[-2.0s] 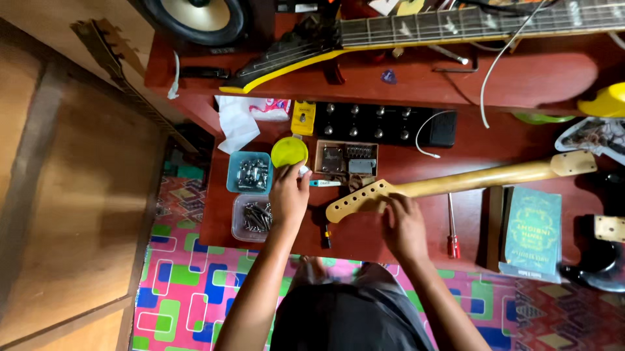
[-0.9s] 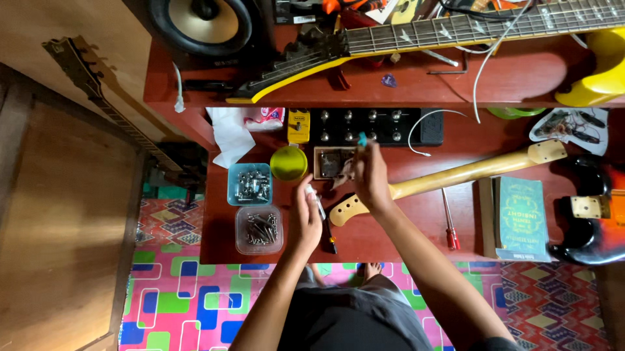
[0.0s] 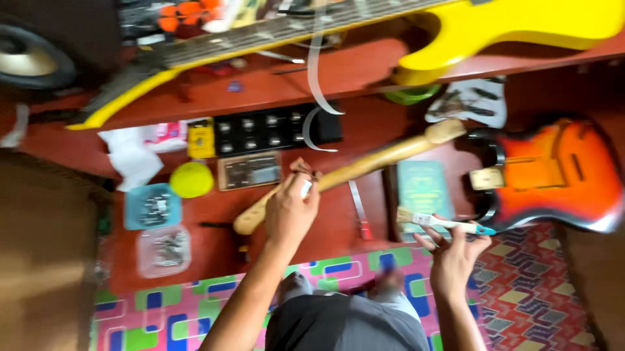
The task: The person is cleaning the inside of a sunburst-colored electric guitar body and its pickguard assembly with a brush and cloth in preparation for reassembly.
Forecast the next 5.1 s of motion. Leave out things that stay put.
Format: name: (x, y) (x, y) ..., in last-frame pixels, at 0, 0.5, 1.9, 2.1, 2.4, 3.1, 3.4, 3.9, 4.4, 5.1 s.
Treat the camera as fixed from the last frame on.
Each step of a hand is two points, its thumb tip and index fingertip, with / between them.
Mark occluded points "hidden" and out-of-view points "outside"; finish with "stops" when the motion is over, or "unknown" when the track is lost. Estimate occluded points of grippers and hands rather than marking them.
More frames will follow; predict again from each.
white paintbrush with teal tip: (441, 223) (558, 182) (598, 162) (589, 159) (573, 168) (581, 169) (604, 165) (610, 149) (600, 129) outside
small clear spray bottle: (306, 188) (471, 185) hidden hidden hidden (535, 179) (548, 178) (557, 177) (551, 179) (549, 179)
brown cloth: (304, 172) (463, 173) (459, 184) stops
left hand: (316, 183)/(311, 184) (478, 187)/(468, 171) (508, 184)/(511, 167) (506, 184)/(508, 169) (509, 181)/(509, 162) (536, 187)/(539, 168) (549, 186)/(550, 166) (562, 182)/(555, 161) (555, 183)/(547, 164) (553, 183)/(544, 164)
right hand: (455, 226)/(468, 231) (541, 186)/(538, 172) (584, 166)/(574, 165) (576, 164)/(568, 162) (558, 172)/(549, 171) (568, 176)/(560, 171) (585, 168)/(582, 173) (597, 154)/(585, 149) (592, 134)/(584, 132) (623, 154)/(613, 153)

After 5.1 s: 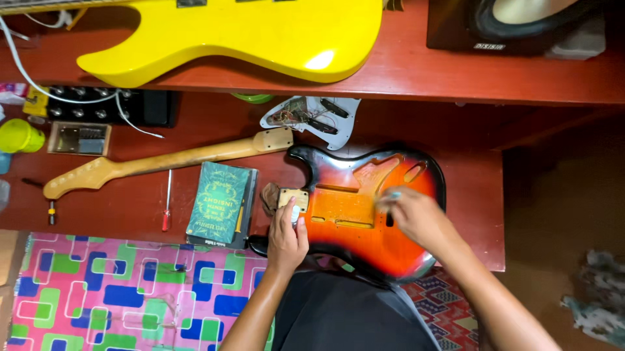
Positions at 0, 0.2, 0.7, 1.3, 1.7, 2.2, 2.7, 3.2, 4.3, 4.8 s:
white paintbrush with teal tip: (389, 198) (410, 213) (427, 219) (412, 222) (403, 216) (442, 166) (436, 169) (420, 165) (375, 177) (322, 209)
right hand: (388, 207)/(381, 203) (401, 215)/(399, 213) (413, 217)/(410, 217) (398, 218)/(395, 218) (400, 214)/(389, 206) (431, 166)/(434, 166) (410, 168)/(408, 167) (415, 173)/(413, 176) (361, 175)/(358, 173) (316, 203)/(310, 203)

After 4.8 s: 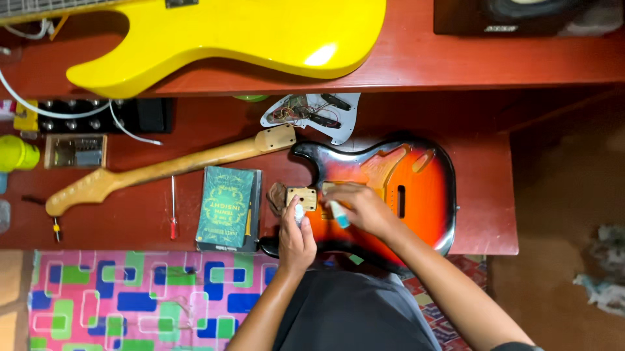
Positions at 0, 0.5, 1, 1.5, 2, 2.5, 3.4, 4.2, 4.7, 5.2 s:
white paintbrush with teal tip: (337, 211) (404, 169) (386, 208) (395, 188) (423, 163) (305, 167) (222, 152) stops
small clear spray bottle: (299, 214) (298, 214) (294, 213) (300, 210) (276, 205) (250, 213) (245, 219) (341, 208) (396, 160) (414, 161)
brown cloth: (276, 197) (276, 197) (276, 197) (276, 197) (276, 197) (276, 197) (350, 163) (436, 212) (481, 207) (473, 196)
left hand: (304, 219)/(296, 196) (299, 219)/(295, 195) (294, 219)/(292, 195) (300, 216)/(298, 194) (277, 210)/(269, 187) (251, 217)/(243, 195) (249, 222)/(241, 199) (350, 218)/(356, 201) (408, 173)/(413, 154) (426, 179)/(432, 160)
right hand: (328, 203)/(322, 203) (392, 171)/(389, 164) (369, 209)/(373, 215) (387, 201)/(382, 190) (404, 167)/(403, 167) (288, 189)/(300, 170) (341, 194)/(343, 196) (450, 212)/(451, 212) (492, 208)/(490, 206) (466, 199)/(470, 191)

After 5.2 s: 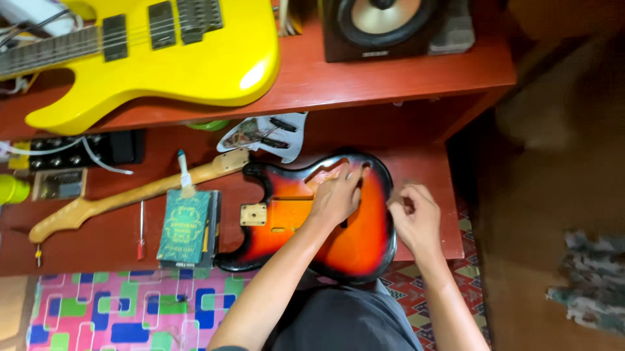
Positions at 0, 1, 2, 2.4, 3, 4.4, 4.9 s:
small clear spray bottle: (350, 175) (217, 205) (222, 200) stops
brown cloth: (404, 203) (283, 208) (223, 215) (216, 221) (220, 221) (295, 208) (313, 193)
left hand: (356, 189)/(360, 172) (215, 203)/(212, 194) (217, 220)/(219, 216) (209, 224)/(208, 213) (222, 226)/(218, 212) (293, 232)/(295, 216) (311, 221)/(309, 199)
right hand: (393, 205)/(397, 198) (295, 226)/(283, 210) (250, 218)/(254, 216) (254, 240)/(257, 236) (234, 231)/(239, 213) (309, 227)/(311, 204) (322, 191)/(329, 183)

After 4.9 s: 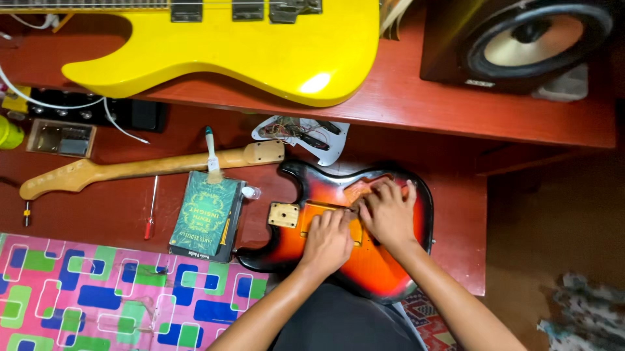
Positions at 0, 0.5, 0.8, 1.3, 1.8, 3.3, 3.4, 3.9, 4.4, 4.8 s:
brown cloth: (357, 208) (371, 183) (368, 187) (387, 182) (410, 182) (403, 189) (408, 191) (403, 190) (401, 196) (381, 214)
left hand: (348, 236)/(349, 213) (363, 221)/(361, 195) (354, 221)/(354, 195) (374, 199)/(376, 194) (397, 194)/(400, 193) (408, 195)/(410, 180) (406, 193)/(406, 180) (375, 211)/(382, 197) (357, 213)/(365, 194) (301, 238)/(306, 214)
right hand: (361, 205)/(368, 197) (360, 195)/(366, 194) (359, 210)/(356, 192) (404, 200)/(393, 178) (418, 198)/(414, 190) (413, 201)/(410, 189) (422, 197)/(416, 189) (391, 204)/(404, 187) (395, 209)/(395, 203) (361, 241)/(360, 216)

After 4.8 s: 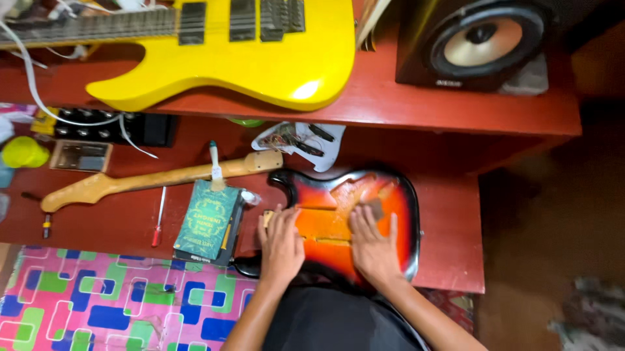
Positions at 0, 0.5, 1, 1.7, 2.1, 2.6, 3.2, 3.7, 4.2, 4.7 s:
brown cloth: (372, 210) (304, 233) (370, 200) (339, 196) (295, 213) (332, 224) (308, 219) (297, 219) (342, 213) (332, 190)
left hand: (296, 235)/(300, 211) (280, 245)/(283, 216) (274, 245)/(282, 216) (281, 245)/(282, 216) (279, 244)/(283, 214) (278, 243)/(281, 213) stops
right hand: (354, 236)/(352, 213) (304, 248)/(301, 237) (385, 201)/(383, 200) (331, 214)/(331, 208) (291, 224)/(289, 219) (334, 243)/(336, 239) (304, 240)/(306, 235) (289, 243)/(287, 226) (339, 213)/(340, 213) (335, 188)/(329, 198)

